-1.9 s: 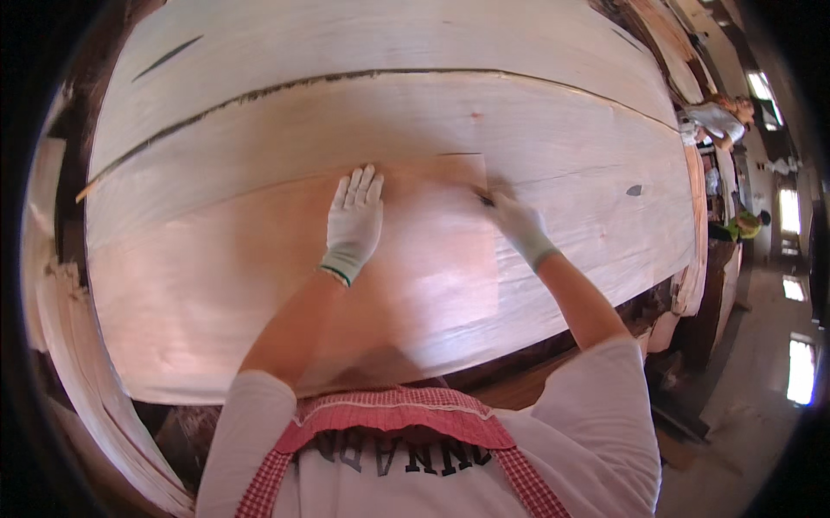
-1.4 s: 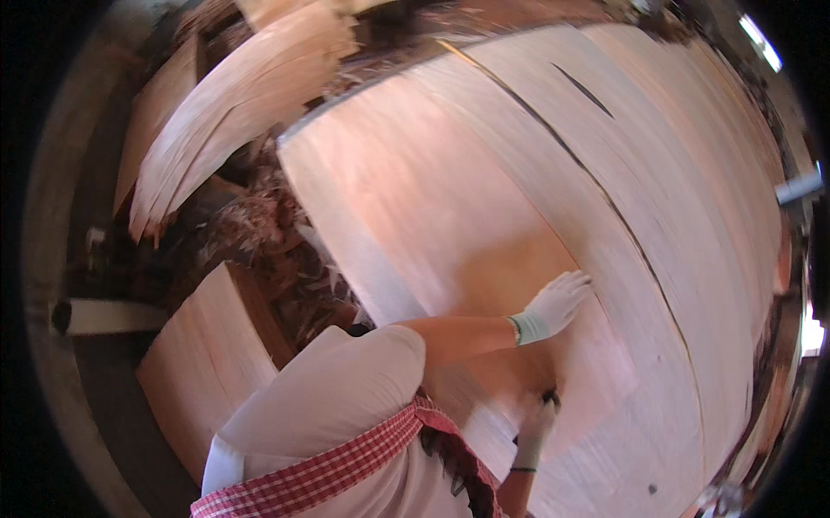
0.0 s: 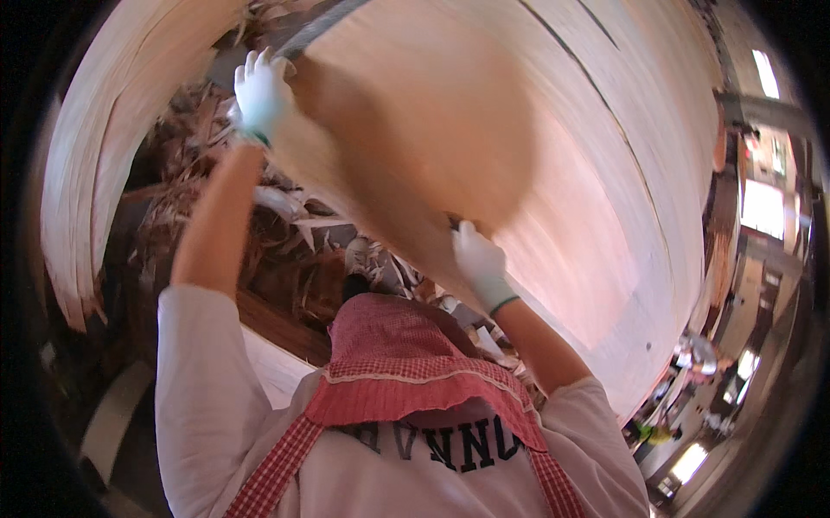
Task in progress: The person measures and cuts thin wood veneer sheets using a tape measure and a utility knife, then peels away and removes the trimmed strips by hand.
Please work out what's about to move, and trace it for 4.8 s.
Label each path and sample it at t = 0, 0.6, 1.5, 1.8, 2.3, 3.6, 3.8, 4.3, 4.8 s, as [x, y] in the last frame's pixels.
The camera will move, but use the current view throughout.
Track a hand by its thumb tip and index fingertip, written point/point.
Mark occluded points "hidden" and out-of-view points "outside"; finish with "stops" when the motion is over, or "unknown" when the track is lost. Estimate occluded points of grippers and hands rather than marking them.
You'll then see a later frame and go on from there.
dark utility knife: [454, 221] [548, 298] [640, 260] [650, 279] [625, 354] [698, 328] hidden hidden hidden
large pale veneer sheet: [638, 317] [638, 317] [638, 317] [638, 317] [638, 317] [638, 317] [638, 317] [643, 336] [635, 314]
pink veneer patch: [486, 155] [486, 155] [486, 155] [486, 155] [486, 155] [486, 155] [486, 155] [527, 198] [550, 212]
thin trimmed veneer strips: hidden hidden [584, 323] [584, 323] [594, 345] [666, 308] [660, 320] hidden hidden
left hand: [284, 75]/[284, 58] [525, 241]/[537, 222] [560, 279]/[570, 262] [558, 279]/[569, 262] [575, 275]/[582, 263] [571, 266]/[577, 262] [573, 259]/[577, 257] [435, 250]/[415, 240] [397, 228]/[394, 212]
right hand: [455, 235]/[466, 237] [552, 308]/[554, 306] [637, 267]/[641, 262] [638, 283]/[640, 283] [623, 358]/[623, 352] [695, 327]/[701, 323] [695, 383]/[700, 383] [542, 390]/[540, 391] [558, 384]/[553, 383]

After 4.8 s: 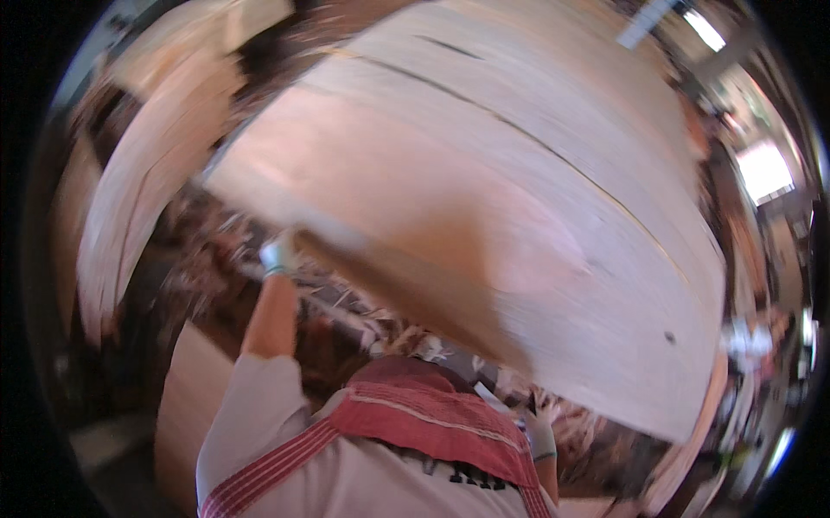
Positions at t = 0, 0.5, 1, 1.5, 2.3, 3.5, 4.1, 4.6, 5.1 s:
dark utility knife: hidden [561, 354] [519, 351] [590, 195] [676, 73] [685, 97] [687, 92] [689, 90] [727, 112]
large pale veneer sheet: [603, 285] [701, 284] stops
pink veneer patch: [415, 194] [501, 194] stops
white perforated tape strip: [645, 23] [645, 23] outside [639, 23] [642, 113] [724, 99] [715, 111] [729, 95] [778, 139]
left hand: [300, 245]/[295, 232] [352, 104]/[343, 95] outside [581, 51]/[579, 56] [544, 227]/[546, 229] [450, 102]/[451, 98] [681, 53]/[685, 78] [676, 39]/[675, 53] [686, 72]/[692, 75]
right hand: [526, 400]/[523, 403] [567, 335]/[560, 327] [526, 323]/[517, 318] [584, 185]/[577, 193] [666, 54]/[659, 60] [674, 75]/[665, 84] [677, 74]/[668, 79] [690, 80]/[689, 81] [733, 94]/[744, 84]

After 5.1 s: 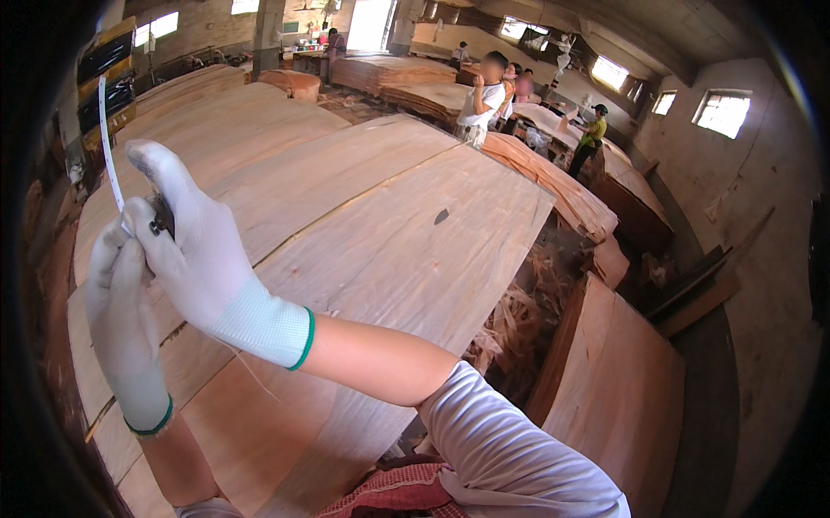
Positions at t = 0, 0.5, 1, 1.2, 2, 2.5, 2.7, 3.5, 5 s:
dark utility knife: [161, 216] [157, 306] [193, 372] [237, 373] [234, 350] [372, 404] [391, 382] [402, 287] outside
white perforated tape strip: [136, 240] [213, 418] [139, 390] [177, 383] [141, 346] [323, 386] [348, 358] [390, 322] outside
left hand: [130, 240]/[142, 213] [69, 311]/[68, 258] [79, 340]/[81, 311] [126, 349]/[115, 338] unknown
right hand: [137, 208]/[148, 149] [116, 316]/[117, 276] [158, 396]/[168, 402] [196, 393]/[201, 396] [180, 365]/[181, 361] [349, 401]/[352, 408] [371, 375]/[375, 383] [394, 291]/[396, 295] outside

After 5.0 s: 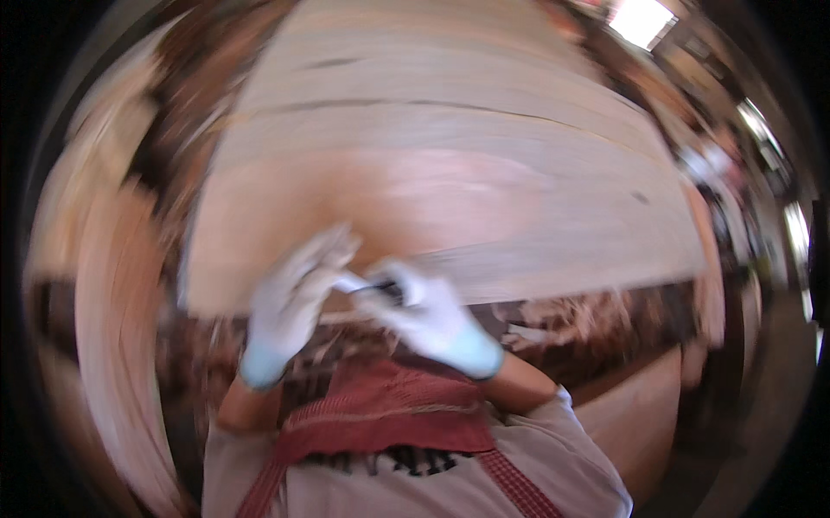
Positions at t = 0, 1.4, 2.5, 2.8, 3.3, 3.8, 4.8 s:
dark utility knife: [386, 290] [285, 283] [425, 274] [394, 234] [259, 247] [252, 211] [356, 167]
white perforated tape strip: [348, 281] [270, 274] [338, 251] [363, 244] [241, 242] [237, 189] [327, 166]
left hand: [329, 269]/[333, 227] [242, 284]/[248, 263] [360, 295]/[375, 269] [331, 237]/[339, 224] [227, 224]/[224, 229] [230, 161]/[225, 161] [342, 176]/[345, 159]
right hand: [361, 300]/[368, 289] [267, 273]/[274, 284] [411, 276]/[418, 280] [378, 231]/[384, 233] [250, 251]/[256, 251] [243, 200]/[246, 208] [350, 167]/[357, 168]

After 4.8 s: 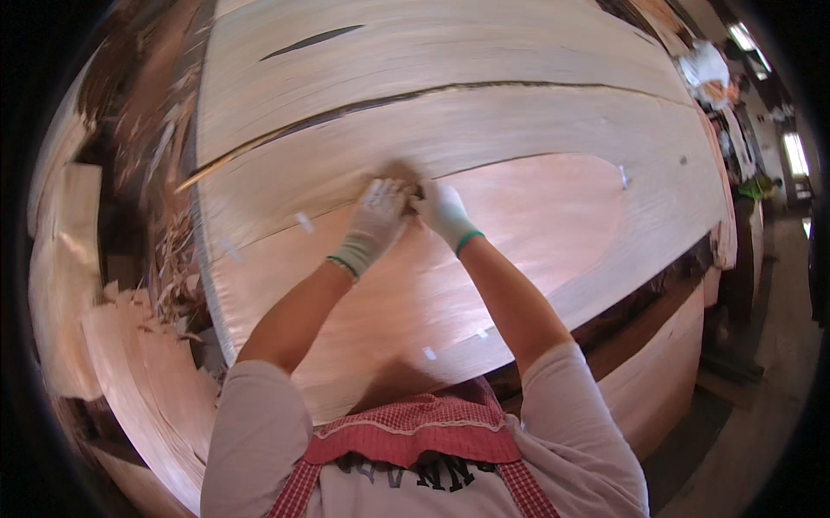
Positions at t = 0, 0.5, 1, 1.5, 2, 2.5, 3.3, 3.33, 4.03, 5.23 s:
dark utility knife: [419, 194] [482, 187] [537, 183] [598, 281] [570, 277] [557, 363] [473, 381] [453, 383] [289, 383] [275, 507]
large pale veneer sheet: [639, 175] [639, 175] [639, 175] [639, 175] [639, 175] [656, 196] outside stops
white perforated tape strip: [383, 207] [447, 179] hidden hidden hidden hidden hidden hidden hidden hidden
ragged veneer offcut with holes: hidden hidden hidden hidden hidden hidden hidden hidden [249, 386] [192, 481]
left hand: [407, 215]/[405, 189] [398, 216]/[395, 189] [516, 187]/[521, 161] [581, 272]/[593, 261] [560, 277]/[574, 265] [290, 289]/[272, 271] [282, 413]/[274, 408] [283, 414]/[275, 409] [269, 376]/[238, 367] [280, 484]/[280, 485]
right hand: [412, 197]/[419, 193] [463, 179]/[469, 178] [524, 182]/[533, 191] [587, 266]/[586, 274] [562, 271]/[564, 274] [563, 332]/[558, 339] [459, 386]/[462, 379] [437, 393]/[440, 381] [279, 392]/[276, 370] [283, 498]/[230, 490]

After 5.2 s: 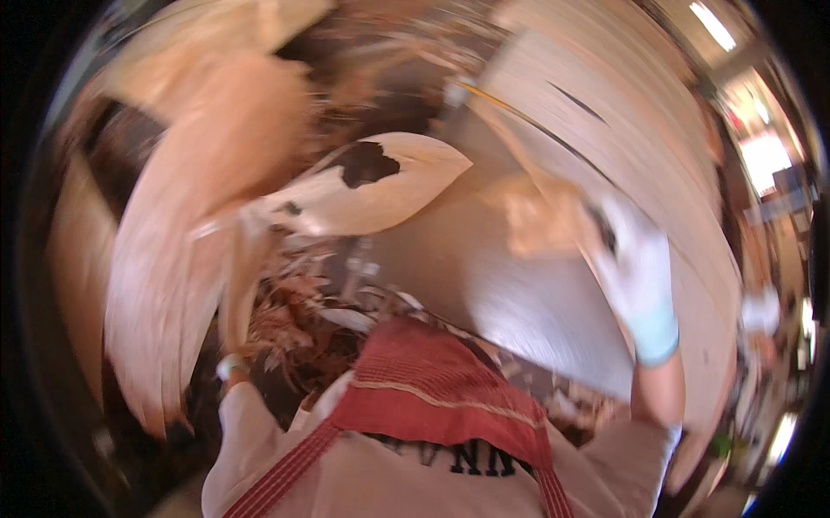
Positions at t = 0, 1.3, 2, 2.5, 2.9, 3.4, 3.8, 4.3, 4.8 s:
dark utility knife: [603, 229] [222, 200] [188, 187] [193, 196] hidden hidden hidden hidden hidden
long pink veneer strip: hidden [173, 247] [159, 271] [114, 319] [104, 346] [257, 234] [512, 365] [685, 405] [711, 414]
left hand: [229, 342]/[226, 344] [170, 243]/[160, 236] [138, 334]/[141, 336] [95, 451]/[93, 457] [45, 317]/[42, 316] [170, 44]/[178, 22] unknown
right hand: [590, 237]/[591, 196] [218, 208]/[220, 209] [183, 197]/[179, 196] [173, 208]/[174, 200] [163, 293]/[168, 299] [446, 251]/[465, 248] [551, 465]/[553, 456] [594, 488]/[591, 486] [628, 494]/[627, 495]

